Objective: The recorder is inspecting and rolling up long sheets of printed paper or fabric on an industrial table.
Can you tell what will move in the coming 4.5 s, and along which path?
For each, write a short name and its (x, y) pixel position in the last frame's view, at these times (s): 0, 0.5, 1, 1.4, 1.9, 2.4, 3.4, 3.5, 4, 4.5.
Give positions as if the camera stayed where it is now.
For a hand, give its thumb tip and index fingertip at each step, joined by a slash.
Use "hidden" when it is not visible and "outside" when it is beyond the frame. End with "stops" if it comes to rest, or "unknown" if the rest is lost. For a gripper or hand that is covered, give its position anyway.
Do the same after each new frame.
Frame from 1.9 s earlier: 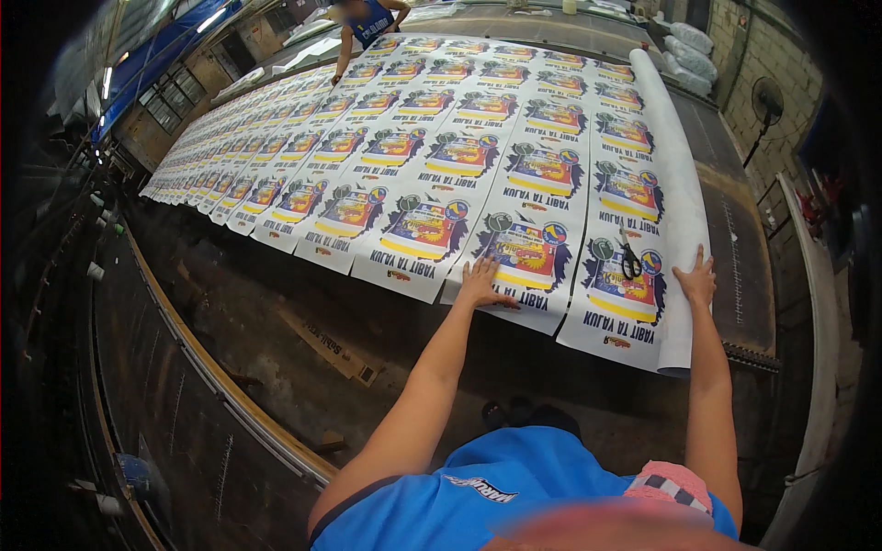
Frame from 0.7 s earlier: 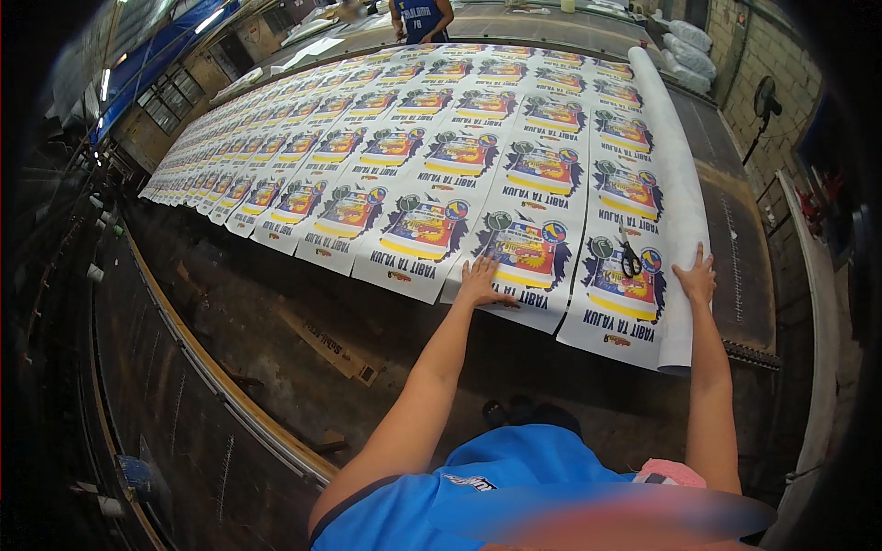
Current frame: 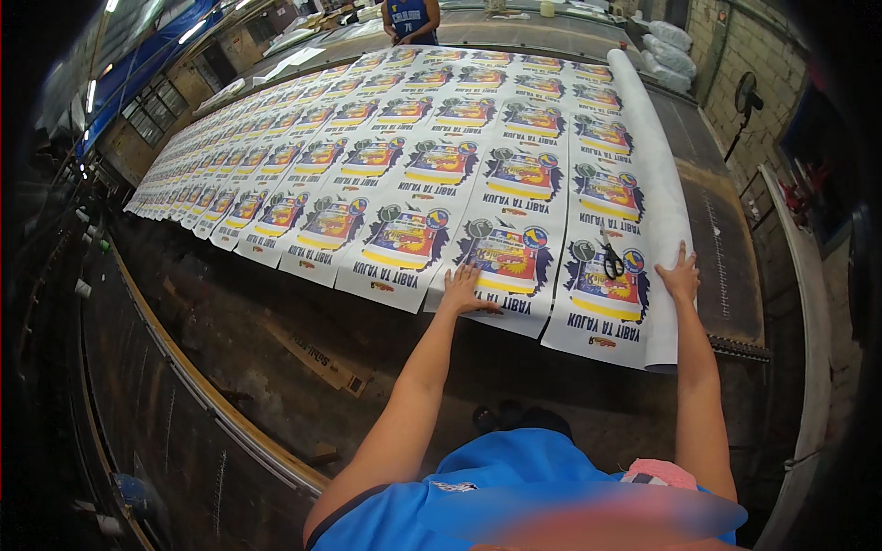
left hand: (498, 310)/(478, 266) (497, 311)/(477, 267) (496, 311)/(477, 269) (488, 307)/(475, 272) (479, 273)/(476, 262) stops
right hand: (660, 269)/(686, 238) (659, 270)/(685, 240) (657, 272)/(685, 241) (654, 256)/(684, 230) (655, 218)/(686, 211) stops

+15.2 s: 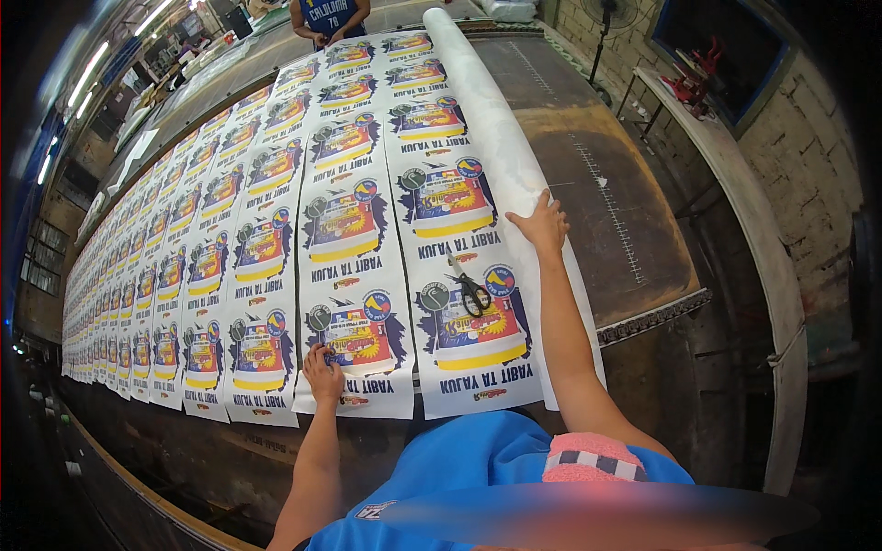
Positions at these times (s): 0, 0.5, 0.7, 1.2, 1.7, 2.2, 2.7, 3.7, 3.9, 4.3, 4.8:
left hand: (333, 365)/(328, 353) (333, 365)/(329, 353) (334, 365)/(329, 352) (334, 364)/(329, 352) (334, 363)/(329, 352) (334, 363)/(330, 351) (334, 364)/(330, 352) (339, 355)/(332, 346) (342, 353)/(332, 343) (352, 365)/(341, 350) (351, 374)/(338, 358)
right hand: (511, 217)/(550, 191) (511, 217)/(550, 191) (510, 216)/(550, 191) (511, 216)/(550, 191) (511, 215)/(552, 188) (512, 214)/(553, 187) (512, 214)/(554, 187) (516, 226)/(552, 193) (522, 246)/(557, 209) (532, 275)/(565, 228) (533, 272)/(568, 232)

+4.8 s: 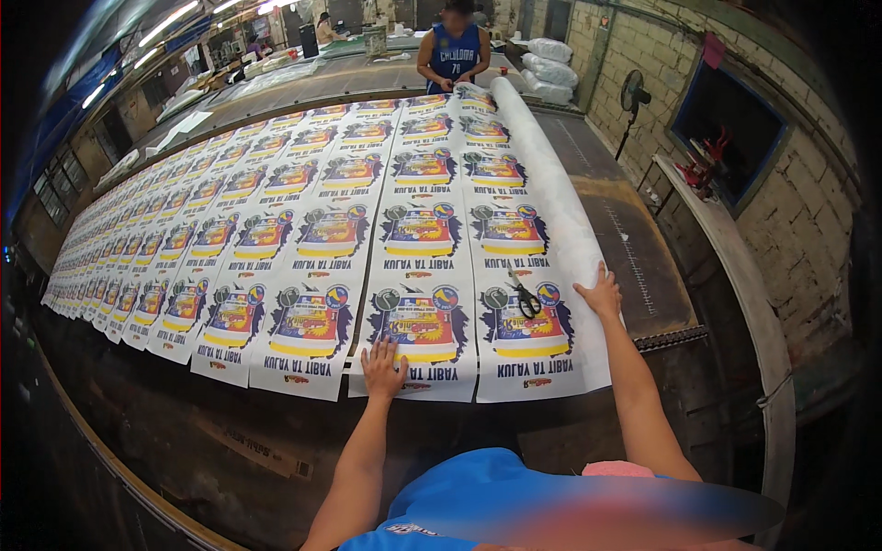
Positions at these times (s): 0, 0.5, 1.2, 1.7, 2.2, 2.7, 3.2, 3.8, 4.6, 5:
printed fabric strip: (419, 231) (419, 231) (419, 231) (419, 231) (419, 231) (419, 231) (418, 236) (419, 221) (328, 221) (322, 240)
right hand: (576, 288)/(604, 261) (576, 287)/(604, 260) (576, 285)/(604, 259) (576, 286)/(604, 260) (576, 286)/(603, 261) (576, 285)/(603, 260) (576, 288)/(603, 263) (559, 304)/(560, 297) (399, 347)/(408, 336) (364, 340)/(377, 336)

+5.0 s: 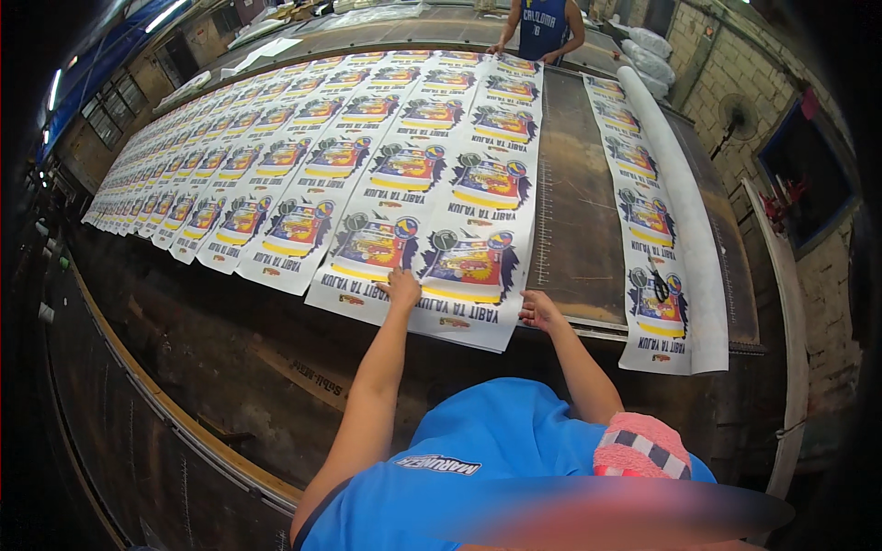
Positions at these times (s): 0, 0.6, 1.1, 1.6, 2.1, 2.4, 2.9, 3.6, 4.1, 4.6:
printed fabric strip: (489, 186) (504, 177) (410, 154) (398, 166) (393, 145) (320, 170) (313, 187) (265, 176) (253, 194) (246, 189)
left hand: (416, 283)/(406, 276) (432, 273)/(421, 273) (337, 261)/(331, 255) (327, 279)/(318, 275) (328, 226)/(332, 228) (272, 232)/(270, 229) (277, 244)/(274, 242) (209, 202)/(208, 200) (229, 243)/(226, 242) (224, 236)/(230, 237)
right hand: (524, 292)/(529, 291) (539, 263)/(538, 255) (443, 286)/(448, 278) (412, 277)/(416, 278) (412, 205)/(410, 198) (358, 243)/(360, 245) (344, 256)/(347, 260) (300, 231)/(304, 236) (271, 243)/(285, 249) (246, 216)/(253, 208)

